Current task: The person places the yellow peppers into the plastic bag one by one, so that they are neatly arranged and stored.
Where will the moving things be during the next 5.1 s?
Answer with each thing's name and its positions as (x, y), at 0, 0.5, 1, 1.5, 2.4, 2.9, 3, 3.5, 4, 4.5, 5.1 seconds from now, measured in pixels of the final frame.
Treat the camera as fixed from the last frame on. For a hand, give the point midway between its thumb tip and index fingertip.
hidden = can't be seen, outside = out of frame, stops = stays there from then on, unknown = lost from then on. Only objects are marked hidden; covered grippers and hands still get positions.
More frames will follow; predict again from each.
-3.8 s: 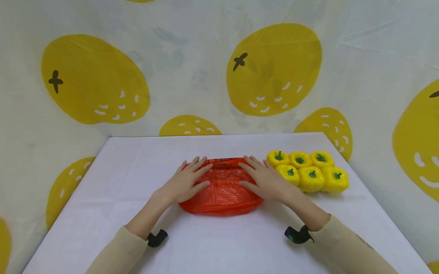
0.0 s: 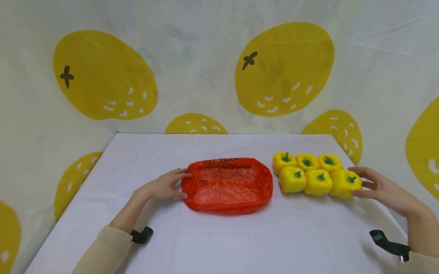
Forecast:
yellow bell pepper: (346, 183) (354, 178) (357, 168) (332, 157) (277, 150) (250, 156) (246, 158) (228, 166) (215, 168) (209, 169) (206, 169)
right hand: (355, 180) (365, 175) (368, 165) (343, 154) (284, 149) (256, 156) (251, 157) (233, 165) (221, 167) (214, 166) (215, 166)

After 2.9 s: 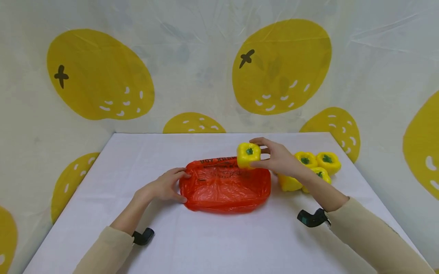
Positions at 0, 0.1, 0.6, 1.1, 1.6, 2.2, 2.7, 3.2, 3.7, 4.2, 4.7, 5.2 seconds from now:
yellow bell pepper: (248, 155) (244, 157) (226, 166) (213, 168) (207, 168) stops
right hand: (254, 154) (249, 156) (231, 164) (219, 166) (212, 165) (213, 165) (227, 165) (250, 158) (274, 153) (301, 147) (326, 146) (340, 150)

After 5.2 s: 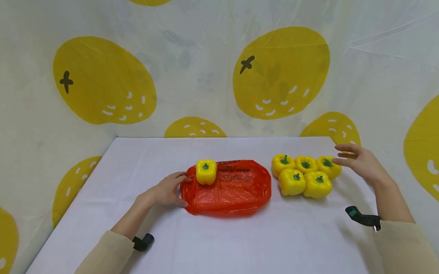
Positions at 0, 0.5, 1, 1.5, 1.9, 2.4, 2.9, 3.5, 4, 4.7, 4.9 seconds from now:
yellow bell pepper: (329, 167) (329, 167) (328, 166) (329, 166) (333, 163) (335, 154) (329, 146) (313, 143) (293, 148) (265, 161) (258, 165)
right hand: (339, 153) (335, 161) (332, 165) (335, 165) (341, 161) (344, 151) (338, 141) (321, 139) (300, 146) (274, 160) (268, 164)

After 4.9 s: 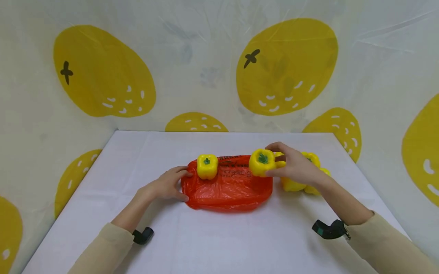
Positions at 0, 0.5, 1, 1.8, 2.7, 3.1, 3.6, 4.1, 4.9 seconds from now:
yellow bell pepper: (262, 162) (249, 169) (234, 178) (217, 186) (207, 187) (206, 187) stops
right hand: (270, 161) (255, 169) (241, 178) (223, 185) (214, 187) (212, 186) (214, 187) (228, 180) (256, 177)

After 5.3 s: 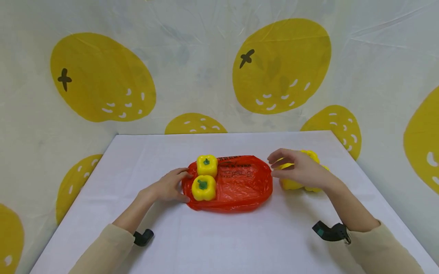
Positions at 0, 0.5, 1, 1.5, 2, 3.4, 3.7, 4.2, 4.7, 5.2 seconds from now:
yellow bell pepper: (318, 178) (318, 178) (318, 178) (318, 178) (318, 178) (327, 170) (328, 163) (319, 156) (300, 151) (280, 152)
right hand: (275, 169) (304, 162) (325, 160) (329, 169) (326, 175) (335, 166) (338, 161) (328, 151) (309, 146) (288, 148)

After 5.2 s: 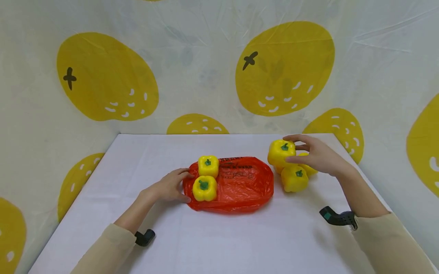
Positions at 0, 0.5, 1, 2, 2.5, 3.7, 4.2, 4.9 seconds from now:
yellow bell pepper: (282, 154) (261, 155) (244, 162) (229, 170) stops
right hand: (289, 150) (269, 152) (250, 160) (234, 167) (236, 168) (274, 159) (291, 153) (315, 151)

